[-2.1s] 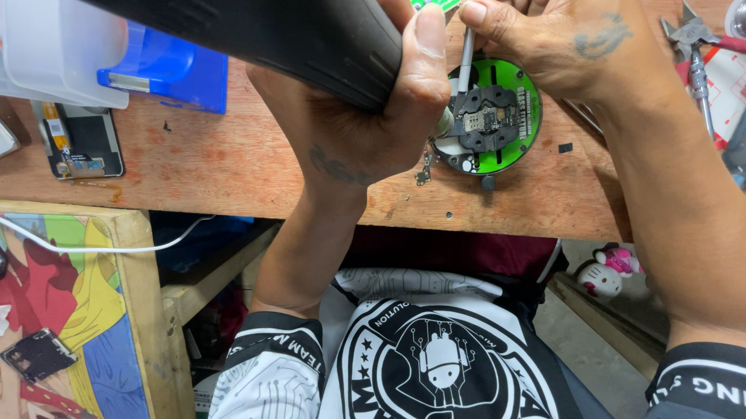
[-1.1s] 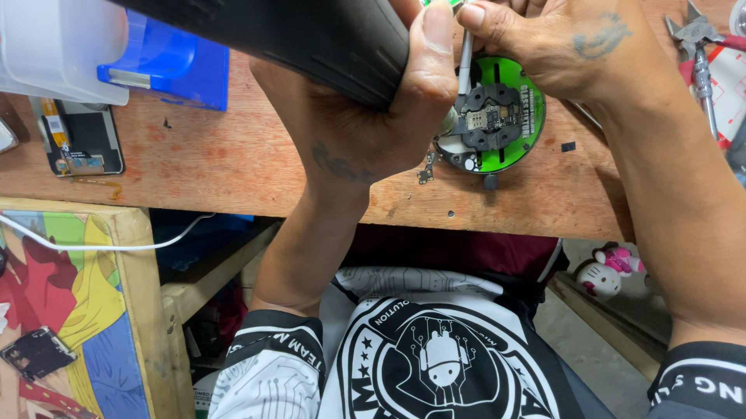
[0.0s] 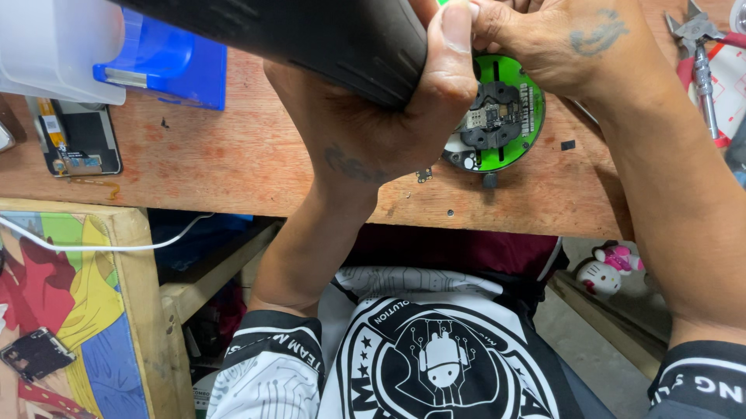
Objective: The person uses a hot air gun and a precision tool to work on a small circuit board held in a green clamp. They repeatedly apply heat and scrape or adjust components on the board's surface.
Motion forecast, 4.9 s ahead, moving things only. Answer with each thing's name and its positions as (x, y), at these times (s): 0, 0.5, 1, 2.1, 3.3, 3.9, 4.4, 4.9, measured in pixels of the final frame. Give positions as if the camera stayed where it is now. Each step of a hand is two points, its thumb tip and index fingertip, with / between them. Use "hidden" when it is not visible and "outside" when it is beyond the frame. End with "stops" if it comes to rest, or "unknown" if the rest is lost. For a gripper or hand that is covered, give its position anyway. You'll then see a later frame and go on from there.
black hot air gun: (344, 42) (340, 38) (348, 37) (369, 37) (354, 35) (347, 34) stops
left hand: (460, 12)/(439, 29) (450, 11)/(433, 21) (454, 10)/(436, 13) (469, 48)/(432, 37) (462, 5)/(436, 19) (454, 7)/(429, 17) stops
right hand: (463, 7)/(474, 31) (470, 7)/(474, 32) (467, 22)/(469, 29) (469, 11)/(471, 30) (456, 11)/(459, 24) (462, 10)/(464, 26) (465, 9)/(466, 25) (463, 4)/(466, 15)

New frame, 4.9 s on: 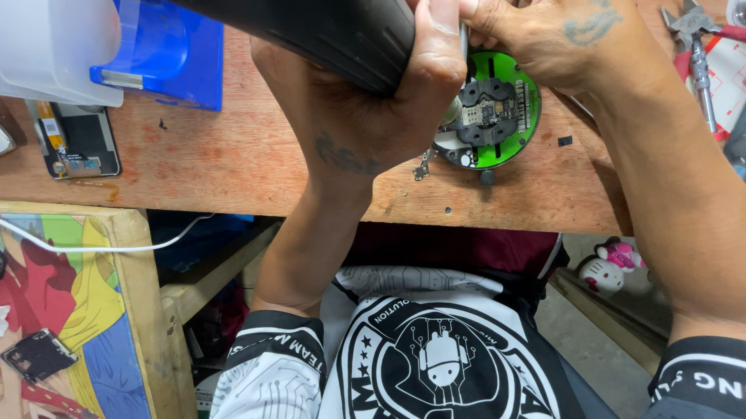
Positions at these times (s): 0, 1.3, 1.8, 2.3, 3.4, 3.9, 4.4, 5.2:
right hand: (459, 1)/(462, 13) (461, 2)/(468, 14) (462, 4)/(466, 32) (461, 5)/(473, 34) (463, 7)/(475, 35) (467, 7)/(479, 31) (470, 9)/(482, 30) (472, 3)/(482, 22)

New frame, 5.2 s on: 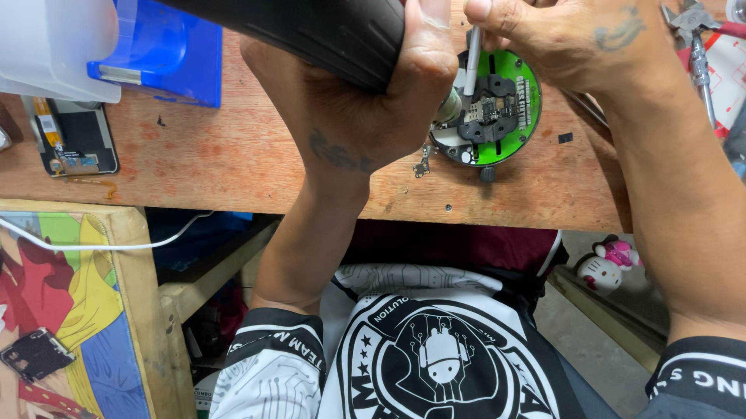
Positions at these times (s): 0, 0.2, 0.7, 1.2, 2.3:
silver precision knife: (474, 49) (475, 46) (477, 48) (486, 47) (591, 121)
right hand: (472, 0)/(482, 19) (478, 3)/(490, 29) (490, 17)/(498, 26) (495, 16)/(510, 23) (595, 109)/(613, 106)

